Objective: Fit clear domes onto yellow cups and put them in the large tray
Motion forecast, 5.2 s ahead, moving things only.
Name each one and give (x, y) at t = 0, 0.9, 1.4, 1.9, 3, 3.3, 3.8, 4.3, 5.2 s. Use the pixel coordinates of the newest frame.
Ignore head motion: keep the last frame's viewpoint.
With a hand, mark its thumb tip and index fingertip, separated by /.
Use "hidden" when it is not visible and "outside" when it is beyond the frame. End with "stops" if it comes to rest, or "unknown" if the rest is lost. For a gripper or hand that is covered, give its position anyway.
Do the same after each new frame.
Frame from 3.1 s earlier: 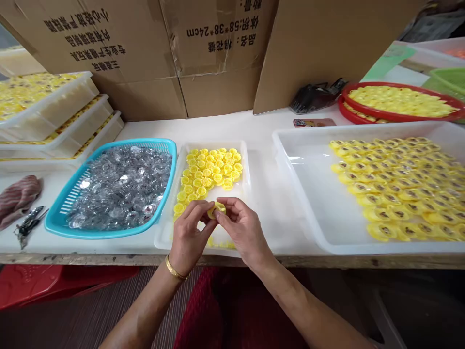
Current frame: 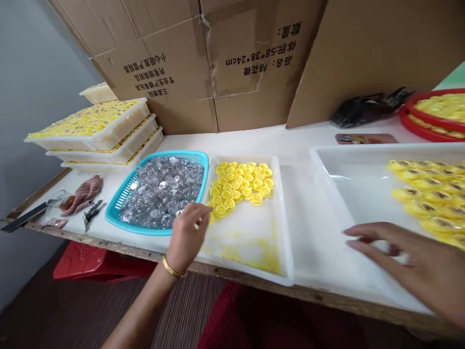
yellow plastic cup: hidden (229, 232) (238, 228) (245, 227) (240, 223) (241, 222) (245, 216) (247, 215) (259, 209)
clear plastic dome: hidden hidden hidden (171, 197) (163, 195) (179, 195) (212, 207) (238, 217) hidden
left hand: (209, 214)/(217, 210) (170, 207)/(174, 206) (176, 208)/(178, 203) (173, 200)/(171, 193) (161, 200)/(164, 190) (175, 201)/(179, 188) (209, 205)/(210, 202) (237, 216)/(233, 209) (236, 239)/(242, 235)
right hand: (331, 244)/(330, 238) (230, 234)/(227, 230) (238, 231)/(238, 224) (238, 231)/(241, 221) (239, 226)/(240, 217) (244, 223)/(242, 217) (247, 217)/(246, 212) (247, 220)/(247, 211) (254, 214)/(261, 207)

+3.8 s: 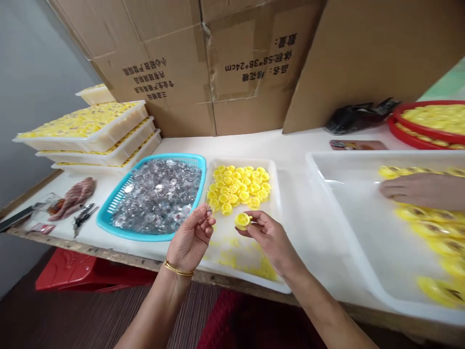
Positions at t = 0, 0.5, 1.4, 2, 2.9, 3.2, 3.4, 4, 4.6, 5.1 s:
yellow plastic cup: (243, 220) (244, 219) (256, 213) (256, 213) (248, 221) (249, 218) (248, 222) (240, 225) (240, 225) (244, 221)
clear plastic dome: (209, 211) (235, 221) hidden hidden hidden hidden hidden hidden hidden hidden
clear plastic dome: hidden hidden hidden hidden hidden hidden hidden (184, 207) (186, 202) (229, 218)
left hand: (205, 209)/(207, 205) (234, 220)/(230, 214) (234, 245)/(239, 240) (249, 261)/(254, 268) (247, 212)/(252, 214) (235, 235)/(242, 234) (225, 224)/(231, 227) (184, 209)/(186, 212) (187, 201)/(191, 196) (232, 220)/(227, 215)
right hand: (244, 222)/(243, 216) (245, 224)/(244, 215) (252, 218)/(258, 211) (251, 218)/(258, 212) (244, 227)/(245, 219) (246, 224)/(248, 215) (242, 225)/(243, 217) (237, 230)/(238, 222) (237, 230)/(237, 221) (242, 225)/(242, 217)

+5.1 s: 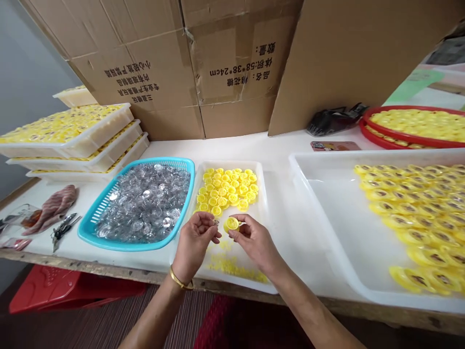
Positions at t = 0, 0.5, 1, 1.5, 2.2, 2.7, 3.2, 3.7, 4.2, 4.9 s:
clear plastic dome: (216, 222) (218, 227) (214, 226) (213, 227) (210, 225) (218, 229) (219, 225) (230, 227) (231, 229) (236, 226)
left hand: (219, 225)/(214, 219) (218, 227)/(220, 226) (213, 231)/(219, 226) (214, 230)/(214, 224) (210, 229)/(208, 222) (214, 231)/(215, 220) (219, 226)/(219, 214) (226, 226)/(226, 218) (226, 226)/(231, 224) (232, 226)/(231, 226)

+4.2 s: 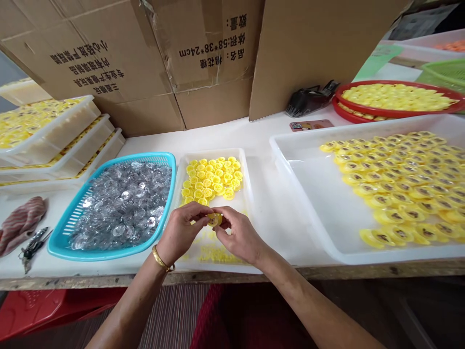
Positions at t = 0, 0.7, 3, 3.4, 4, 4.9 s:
yellow plastic cup: (214, 220) (218, 216) (366, 215) (365, 220) (360, 220) (360, 220)
clear plastic dome: (213, 220) (217, 215) (366, 213) (365, 219) stops
right hand: (217, 227)/(207, 212) (215, 219)/(211, 208) (354, 206)/(356, 206) (373, 213)/(375, 215) (218, 212)/(211, 205) (215, 223)/(210, 213)

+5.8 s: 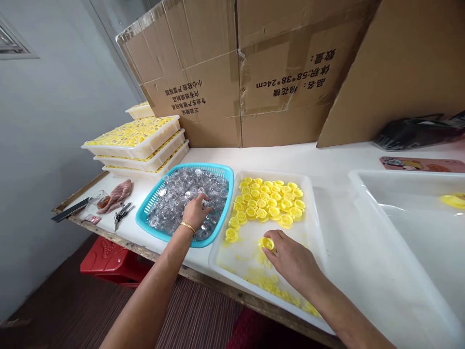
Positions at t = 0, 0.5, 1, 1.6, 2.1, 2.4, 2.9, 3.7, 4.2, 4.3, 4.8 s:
yellow plastic cup: (267, 243) (268, 239) (272, 234) (273, 232) (271, 234) (272, 233) (270, 235) (272, 234) (274, 228) stops
clear plastic dome: hidden hidden hidden hidden (207, 207) (204, 199) (253, 225) (266, 229) (268, 235) stops
left hand: (208, 209)/(208, 201) (205, 202)/(205, 205) (214, 219)/(214, 217) (212, 220)/(215, 215) (213, 209)/(212, 204) (206, 201)/(208, 198) (257, 228)/(255, 220) (258, 234)/(269, 230) (279, 239)/(267, 232) (280, 237)/(268, 233) (271, 234)/(267, 237)
right hand: (268, 245)/(265, 240) (269, 242)/(265, 234) (276, 240)/(268, 228) (270, 235)/(273, 229) (268, 238)/(269, 229) (270, 239)/(270, 227) (267, 237)/(269, 232) (270, 238)/(268, 227) (276, 235)/(272, 223) (277, 236)/(272, 223) (276, 234)/(276, 224)

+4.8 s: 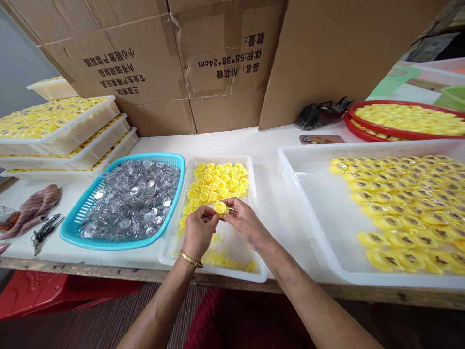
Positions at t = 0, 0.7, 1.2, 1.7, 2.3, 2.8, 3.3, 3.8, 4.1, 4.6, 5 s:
yellow plastic cup: (221, 207) (222, 208) (222, 208) (221, 209) (221, 208) (221, 207) (221, 206) (222, 206) (223, 206) (264, 203) (353, 215)
clear plastic dome: (216, 214) (209, 207) (206, 208) (215, 206) (216, 206) (220, 205) (220, 205) (221, 205) (222, 205) (264, 201) (353, 214)
left hand: (217, 214)/(215, 217) (202, 206)/(206, 202) (206, 212)/(200, 203) (217, 216)/(214, 198) (216, 214)/(214, 196) (220, 204)/(214, 193) (222, 206)/(217, 209) (224, 206)/(218, 208) (225, 207)/(222, 204) (224, 216)/(219, 210) (220, 226)/(218, 223)
right hand: (220, 213)/(221, 204) (220, 212)/(218, 199) (219, 211)/(218, 201) (221, 213)/(218, 202) (223, 212)/(219, 201) (220, 206)/(217, 201) (223, 203)/(220, 201) (223, 206)/(223, 202) (225, 205)/(225, 201) (272, 196)/(265, 193) (345, 206)/(347, 211)

